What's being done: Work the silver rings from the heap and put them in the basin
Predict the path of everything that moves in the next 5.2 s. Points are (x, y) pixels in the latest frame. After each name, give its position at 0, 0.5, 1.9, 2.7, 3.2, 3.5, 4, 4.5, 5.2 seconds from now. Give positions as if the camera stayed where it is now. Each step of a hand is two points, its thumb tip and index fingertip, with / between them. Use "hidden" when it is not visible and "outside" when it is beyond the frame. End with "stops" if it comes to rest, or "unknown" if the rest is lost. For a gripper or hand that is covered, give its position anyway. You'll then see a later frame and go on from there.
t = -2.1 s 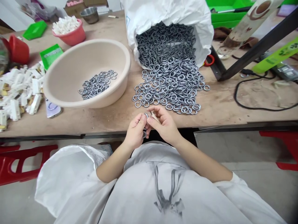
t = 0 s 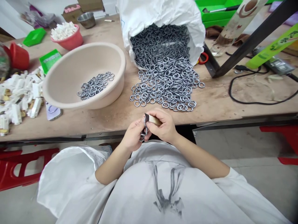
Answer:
small knife with cream handle: (152, 119) (150, 122) (158, 108) (155, 117) (153, 111) (145, 105) (146, 105) (152, 103) (158, 113)
bunch of silver rings: (143, 132) (141, 129) (139, 120) (146, 126) (145, 130) (80, 93) hidden hidden hidden
left hand: (147, 118)/(148, 128) (144, 114)/(143, 124) (148, 116)/(144, 120) (149, 114)/(148, 126) (149, 119)/(146, 132) (66, 75)/(77, 90) (106, 82)/(100, 87) (137, 107)/(140, 106) (148, 109)/(150, 125)
right hand: (146, 123)/(145, 119) (145, 124)/(151, 127) (149, 109)/(149, 117) (153, 118)/(154, 123) (152, 111)/(157, 120) (144, 107)/(147, 112) (146, 107)/(147, 110) (152, 104)/(151, 109) (150, 115)/(147, 116)

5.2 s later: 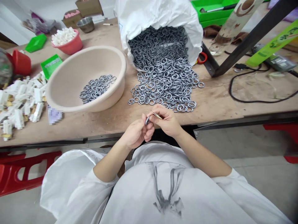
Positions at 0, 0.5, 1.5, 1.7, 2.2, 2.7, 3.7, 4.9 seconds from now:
small knife with cream handle: (157, 115) (155, 119) (150, 102) (156, 107) (153, 114) (149, 123) (156, 101) (149, 122)
bunch of silver rings: (147, 121) (146, 120) (142, 120) (141, 117) (144, 125) (144, 122) (137, 124) (143, 125)
left hand: (147, 112)/(150, 127) (147, 113)/(145, 127) (144, 118)/(146, 114) (144, 116)/(144, 115) (146, 113)/(145, 128) (145, 113)/(143, 128) (140, 114)/(141, 115) (147, 118)/(144, 126)
right hand: (150, 117)/(146, 119) (150, 122)/(153, 124) (153, 104)/(153, 104) (153, 109)/(154, 113) (146, 118)/(148, 116) (145, 125)/(155, 129) (149, 101)/(149, 106) (145, 122)/(158, 127)

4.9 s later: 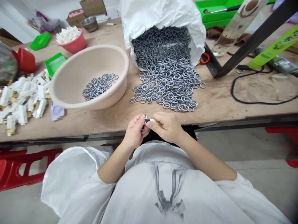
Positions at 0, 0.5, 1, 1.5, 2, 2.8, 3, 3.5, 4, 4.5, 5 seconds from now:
small knife with cream handle: (151, 120) (155, 120) (158, 115) (155, 119) (152, 123) (157, 103) (145, 117) (133, 101) (151, 107) (160, 109) (159, 116)
bunch of silver rings: (144, 123) (132, 123) (147, 130) (146, 132) (145, 126) (144, 129) (139, 129) (131, 125) (143, 115) (149, 116) (149, 122)
left hand: (148, 116)/(146, 124) (134, 116)/(135, 112) (151, 116)/(153, 129) (152, 119)/(147, 129) (149, 116)/(145, 126) (146, 118)/(143, 131) (143, 116)/(140, 127) (133, 117)/(135, 115) (144, 111)/(146, 112) (149, 115)/(154, 108) (149, 114)/(150, 119)
right hand: (147, 120)/(159, 126) (151, 124)/(152, 119) (150, 119)/(151, 118) (146, 124)/(147, 119) (147, 125)/(156, 131) (152, 108)/(158, 117) (137, 122)/(140, 117) (135, 102)/(136, 101) (143, 108)/(148, 117) (149, 113)/(155, 109) (152, 118)/(145, 117)

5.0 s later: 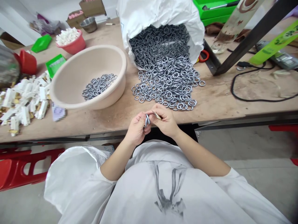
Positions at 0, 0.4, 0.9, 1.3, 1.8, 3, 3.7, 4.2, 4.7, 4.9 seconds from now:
small knife with cream handle: (157, 115) (154, 116) (150, 114) (152, 113) (151, 113) (151, 118) (153, 92) (150, 109) (148, 115) (146, 118)
bunch of silver rings: (147, 121) (145, 123) (145, 124) (144, 123) (145, 127) (144, 129) (134, 124) (144, 123) (140, 124) (140, 126)
left hand: (146, 113)/(149, 118) (144, 111)/(146, 124) (147, 116)/(146, 124) (144, 114)/(144, 126) (146, 118)/(145, 130) (147, 117)/(146, 124) (132, 108)/(135, 118) (146, 111)/(148, 120) (144, 114)/(142, 124) (144, 115)/(141, 124)
right hand: (149, 117)/(143, 117) (144, 122)/(142, 116) (146, 119)/(145, 116) (149, 114)/(152, 121) (150, 114)/(158, 122) (142, 124)/(143, 118) (157, 92)/(155, 94) (142, 111)/(143, 114) (144, 115)/(149, 122) (141, 122)/(150, 127)

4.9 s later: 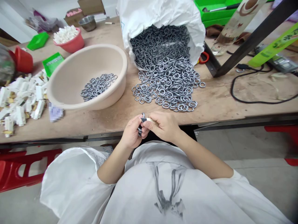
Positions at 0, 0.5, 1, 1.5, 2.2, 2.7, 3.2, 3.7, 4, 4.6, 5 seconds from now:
small knife with cream handle: (148, 119) (147, 102) (151, 101) (148, 118) (146, 125) (150, 115) (141, 104) (150, 116) (149, 118) (147, 122) (151, 109)
bunch of silver rings: (141, 128) (137, 129) (136, 125) (140, 128) (139, 127) (140, 127) (127, 127) (141, 126) (141, 130) (139, 128) (143, 133)
left hand: (145, 117)/(142, 125) (141, 121)/(144, 123) (141, 113)/(139, 118) (142, 114)/(144, 120) (139, 112)/(141, 124) (143, 117)/(143, 127) (126, 115)/(128, 121) (144, 115)/(144, 119) (144, 117)/(145, 120) (141, 116)/(142, 124) (146, 121)/(144, 132)
right hand: (142, 123)/(151, 128) (144, 106)/(146, 101) (144, 104)/(146, 106) (140, 124)/(139, 116) (140, 128)/(149, 130) (144, 116)/(147, 115) (142, 106)/(143, 104) (141, 119)/(142, 119) (143, 123)/(139, 116) (142, 125)/(147, 126) (149, 111)/(155, 119)

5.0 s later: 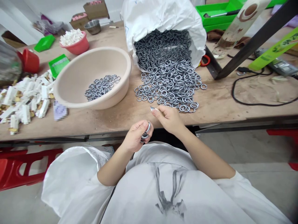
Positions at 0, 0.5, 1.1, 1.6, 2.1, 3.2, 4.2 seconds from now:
small knife with cream handle: (153, 109) (150, 100) (153, 109) (150, 110) (152, 121) (157, 115) (150, 123)
bunch of silver rings: (146, 132) (136, 128) (146, 126) (145, 126) (143, 127) (144, 125) (142, 128)
left hand: (149, 121)/(146, 132) (137, 112)/(135, 124) (148, 115)/(148, 119) (148, 117)/(146, 124) (147, 118)/(146, 125) (140, 115)/(147, 114) (146, 117)/(145, 123)
right hand: (152, 111)/(157, 119) (149, 102)/(151, 101) (146, 112)/(149, 120) (146, 114)/(148, 115) (147, 122)/(156, 127) (144, 120)/(151, 119) (146, 125)/(152, 129)

